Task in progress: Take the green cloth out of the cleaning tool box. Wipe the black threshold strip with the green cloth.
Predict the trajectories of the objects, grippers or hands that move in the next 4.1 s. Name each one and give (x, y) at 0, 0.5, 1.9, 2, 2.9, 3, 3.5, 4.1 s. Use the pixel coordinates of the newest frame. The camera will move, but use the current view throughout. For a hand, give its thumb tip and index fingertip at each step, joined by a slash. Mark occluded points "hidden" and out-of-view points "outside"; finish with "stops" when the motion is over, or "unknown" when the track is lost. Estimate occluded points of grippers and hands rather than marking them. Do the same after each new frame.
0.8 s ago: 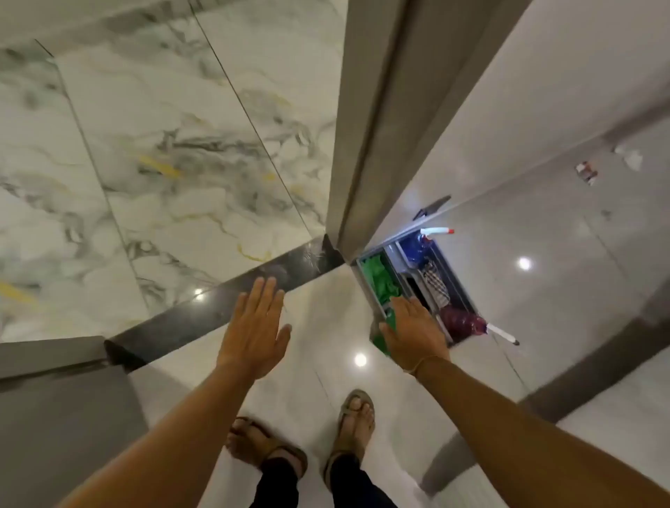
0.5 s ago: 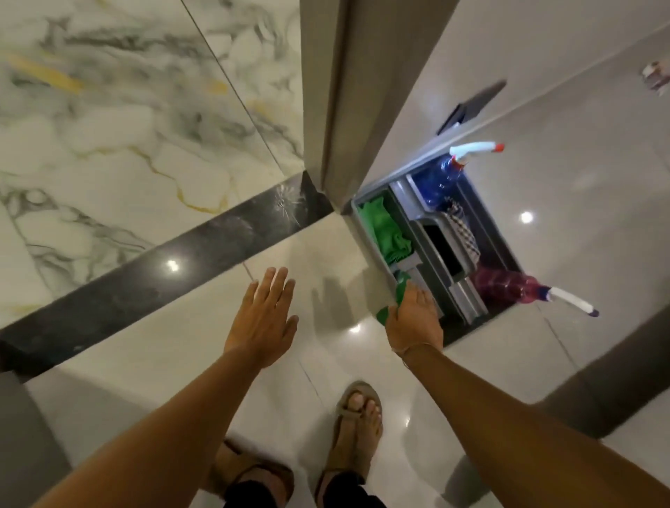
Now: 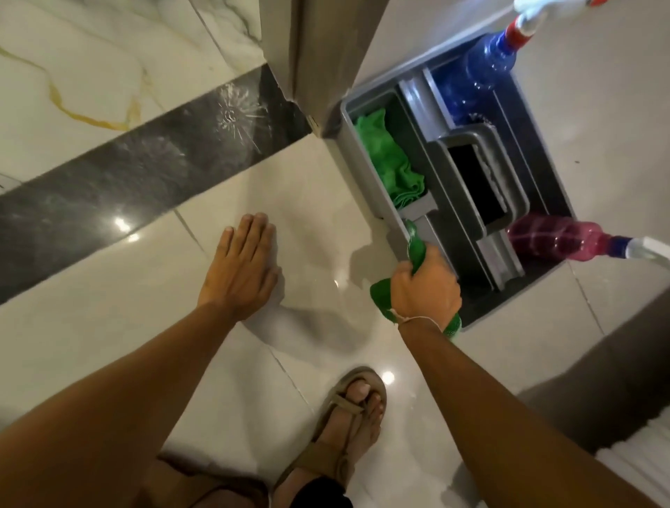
green cleaning cloth: (406, 283) (385, 232) (211, 144) (164, 147) (3, 241) (25, 272) outside outside
left hand: (275, 266)/(265, 224) (245, 261)/(236, 221) (128, 305)/(98, 270) (111, 312)/(76, 280) (2, 372)/outside outside outside outside
right hand: (409, 265)/(414, 254) (408, 237)/(422, 204) (209, 170)/(210, 117) (150, 177)/(156, 122) (15, 274)/outside (72, 309)/(8, 290) (24, 318)/outside outside

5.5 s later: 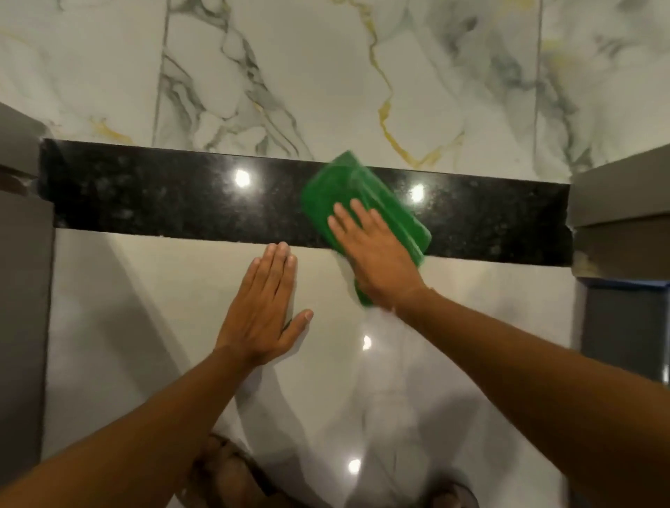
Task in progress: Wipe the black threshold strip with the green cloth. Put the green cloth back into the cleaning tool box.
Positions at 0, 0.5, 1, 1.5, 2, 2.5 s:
green cleaning cloth: (363, 218) (470, 259) (554, 332) outside outside outside
left hand: (307, 307)/(289, 256) (378, 326)/(369, 267) (442, 344)/(444, 281) (479, 378)/(481, 311) (499, 390)/(506, 321) (519, 364)/(532, 298)
right hand: (362, 256)/(336, 212) (473, 295)/(442, 250) (546, 368)/(550, 310) outside outside outside

